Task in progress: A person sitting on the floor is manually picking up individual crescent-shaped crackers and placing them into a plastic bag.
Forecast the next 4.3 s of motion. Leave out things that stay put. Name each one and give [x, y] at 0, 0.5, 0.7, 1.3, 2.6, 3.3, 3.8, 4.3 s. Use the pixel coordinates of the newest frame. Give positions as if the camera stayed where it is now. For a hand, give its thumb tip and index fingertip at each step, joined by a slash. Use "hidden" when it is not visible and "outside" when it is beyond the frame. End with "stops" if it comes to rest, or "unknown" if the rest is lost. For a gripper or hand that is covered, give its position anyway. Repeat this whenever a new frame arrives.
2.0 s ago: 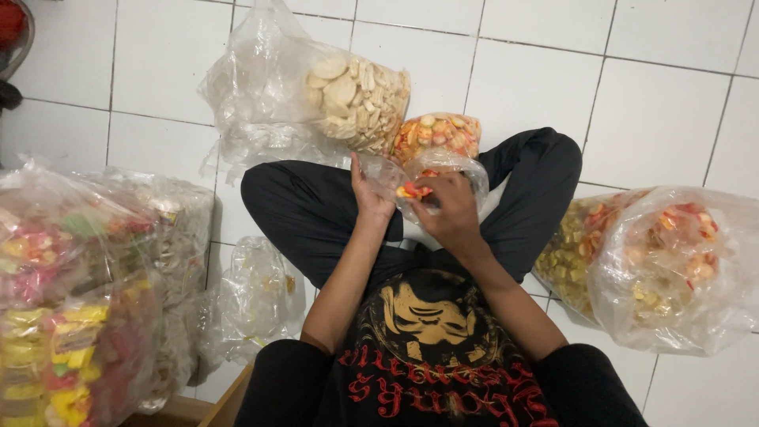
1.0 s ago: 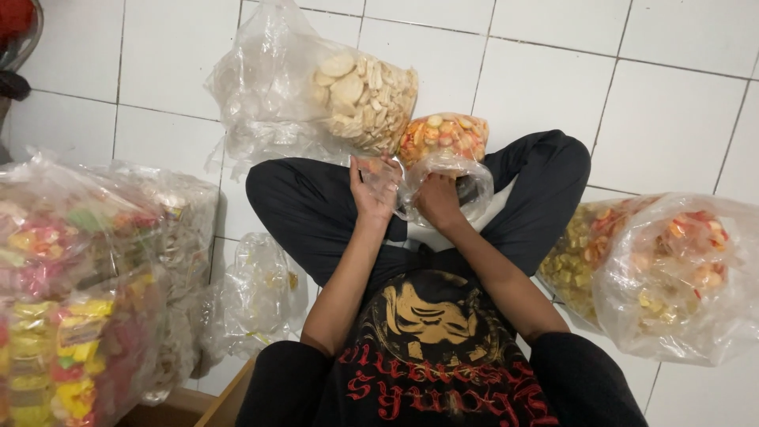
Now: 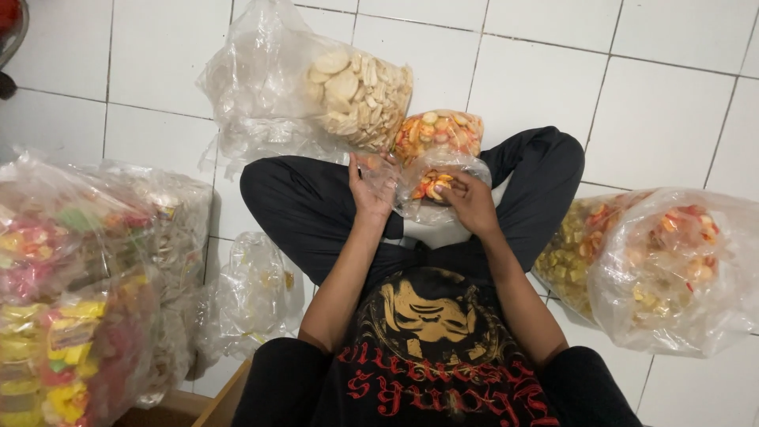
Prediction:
handful of orange crackers: [436, 185] [428, 190] [405, 192] [395, 177] hidden hidden hidden hidden
handful of orange crackers: hidden hidden hidden hidden hidden [440, 188] [392, 189] hidden
right hand: [439, 187]/[446, 170] [423, 202]/[429, 180] [398, 200]/[402, 184] [400, 193]/[396, 179] [421, 188]/[423, 186] [437, 194]/[440, 178] [392, 198]/[385, 186] [409, 190]/[402, 191]

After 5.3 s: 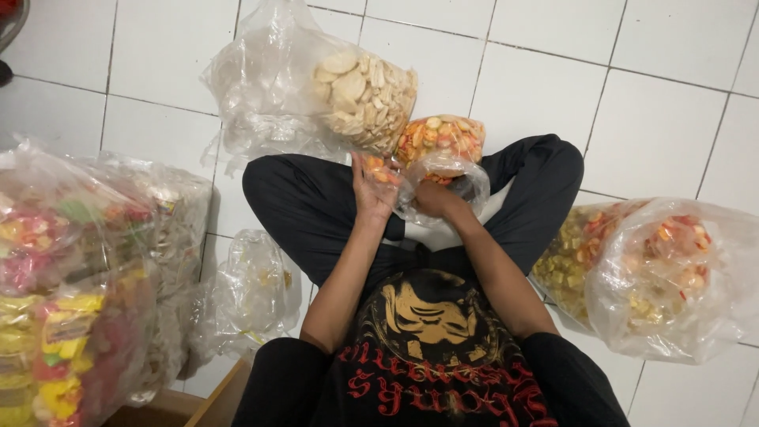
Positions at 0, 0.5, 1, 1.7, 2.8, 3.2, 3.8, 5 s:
handful of orange crackers: hidden [436, 186] [439, 189] [440, 203] [408, 188] [396, 177] hidden hidden
left hand: [353, 151]/[377, 155] [374, 154]/[380, 156] [376, 155]/[389, 153] [372, 154]/[391, 155] [372, 154]/[388, 160] [371, 155]/[385, 164] [375, 156]/[388, 162] [374, 160]/[383, 161]
right hand: [416, 207]/[422, 205] [438, 178]/[432, 176] [440, 181]/[436, 175] [430, 208]/[422, 193] [399, 195]/[395, 177] [412, 191]/[405, 178] [404, 192]/[394, 173] [419, 189]/[426, 182]

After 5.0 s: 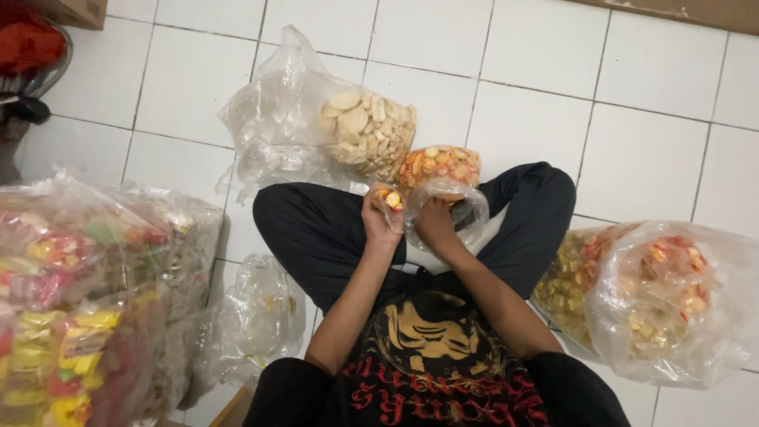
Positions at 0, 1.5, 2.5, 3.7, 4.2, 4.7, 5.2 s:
handful of orange crackers: hidden [418, 207] [398, 199] hidden hidden hidden hidden
left hand: [375, 187]/[383, 187] [378, 186]/[388, 187] [386, 186]/[399, 193] [377, 167]/[404, 180] [360, 177]/[385, 166] [350, 185]/[375, 176] [384, 192]/[401, 171]
right hand: [418, 213]/[425, 207] [413, 213]/[415, 192] [406, 205]/[400, 192] [407, 226]/[408, 226] [408, 228]/[401, 230] [436, 218]/[424, 220] [396, 222]/[397, 196]

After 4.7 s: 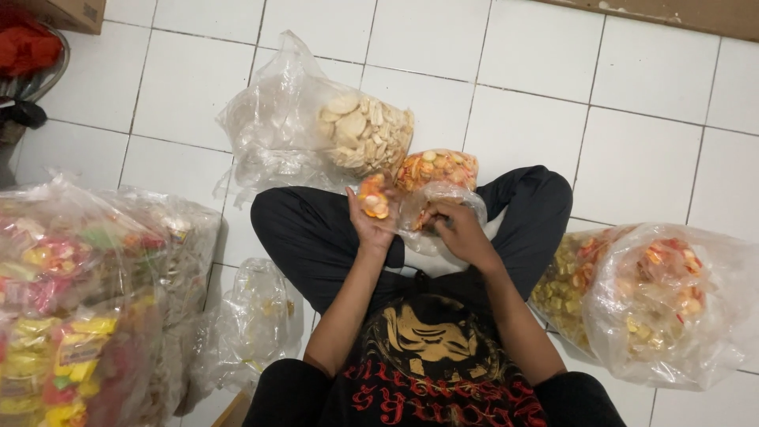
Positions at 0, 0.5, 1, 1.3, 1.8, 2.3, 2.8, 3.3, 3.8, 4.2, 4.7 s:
small clear plastic pouch: [375, 198] [390, 203] [371, 200] [371, 199] [376, 202] [388, 204] [393, 206] [407, 221] [417, 210] [427, 219] [484, 225]
left hand: [349, 188]/[374, 179] [383, 195]/[400, 174] [365, 193]/[372, 180] [356, 191]/[369, 180] [361, 192]/[371, 182] [375, 192]/[389, 188] [391, 198]/[400, 192] [428, 235]/[420, 193] [410, 192]/[393, 202] [433, 205]/[416, 180] [491, 200]/[488, 193]
right hand: [435, 221]/[423, 223] [395, 225]/[396, 199] [424, 211]/[413, 202] [429, 220]/[423, 212] [416, 228]/[419, 221] [416, 230]/[426, 220] [410, 225]/[417, 223] [422, 215]/[423, 222] [412, 210]/[423, 186] [434, 196]/[437, 193] [497, 196]/[497, 195]

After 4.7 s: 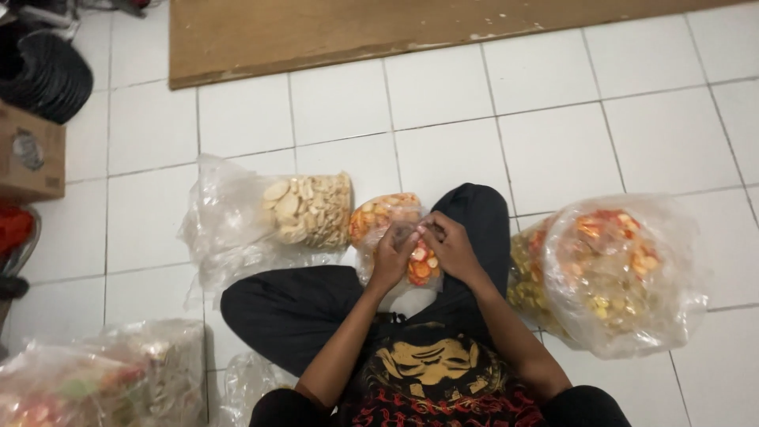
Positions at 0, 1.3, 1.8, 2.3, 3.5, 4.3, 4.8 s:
small clear plastic pouch: [420, 257] [653, 291] [630, 266] [665, 259] [614, 215] [619, 212] hidden
left hand: [417, 234]/[414, 227] [665, 267]/[670, 266] [630, 272]/[643, 265] [615, 262]/[635, 245] [623, 237]/[639, 206] [606, 231]/[616, 211] [593, 237]/[603, 223]
right hand: [420, 228]/[422, 227] [676, 281]/[691, 275] [616, 271]/[633, 262] [681, 275]/[702, 275] [605, 213]/[602, 195] [616, 226]/[633, 201] [624, 248]/[619, 237]

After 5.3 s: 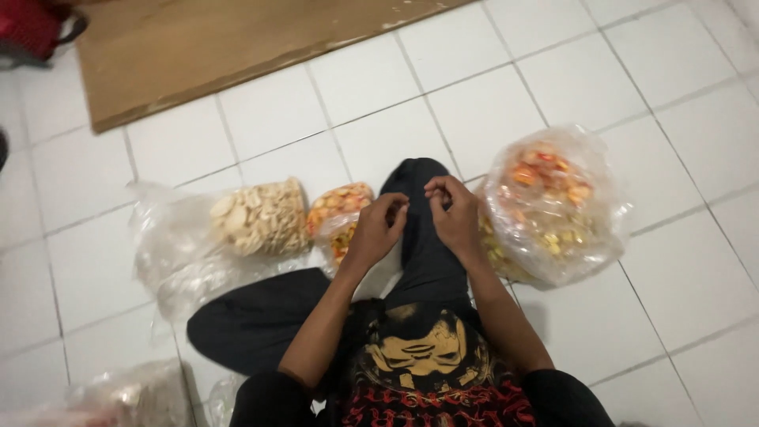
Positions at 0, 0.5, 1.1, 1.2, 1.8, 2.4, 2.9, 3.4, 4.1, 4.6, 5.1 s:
small clear plastic pouch: hidden hidden hidden hidden hidden hidden [206, 288] [211, 310] [277, 270] [327, 238] [328, 239]
left hand: [405, 209]/[407, 200] [269, 258]/[269, 252] [187, 306]/[186, 300] [178, 307]/[178, 302] [208, 288]/[214, 292] [215, 284]/[222, 297] [201, 287]/[212, 298] [190, 298]/[198, 298] [258, 277]/[254, 272] [300, 239]/[301, 232] [290, 239]/[290, 236]
right hand: [438, 193]/[427, 189] [289, 241]/[277, 244] [205, 279]/[194, 284] [200, 282]/[189, 286] [212, 291]/[207, 281] [238, 278]/[236, 273] [214, 289]/[210, 283] [213, 299]/[194, 299] [289, 255]/[272, 245] [343, 237]/[339, 213] [352, 233]/[347, 213]

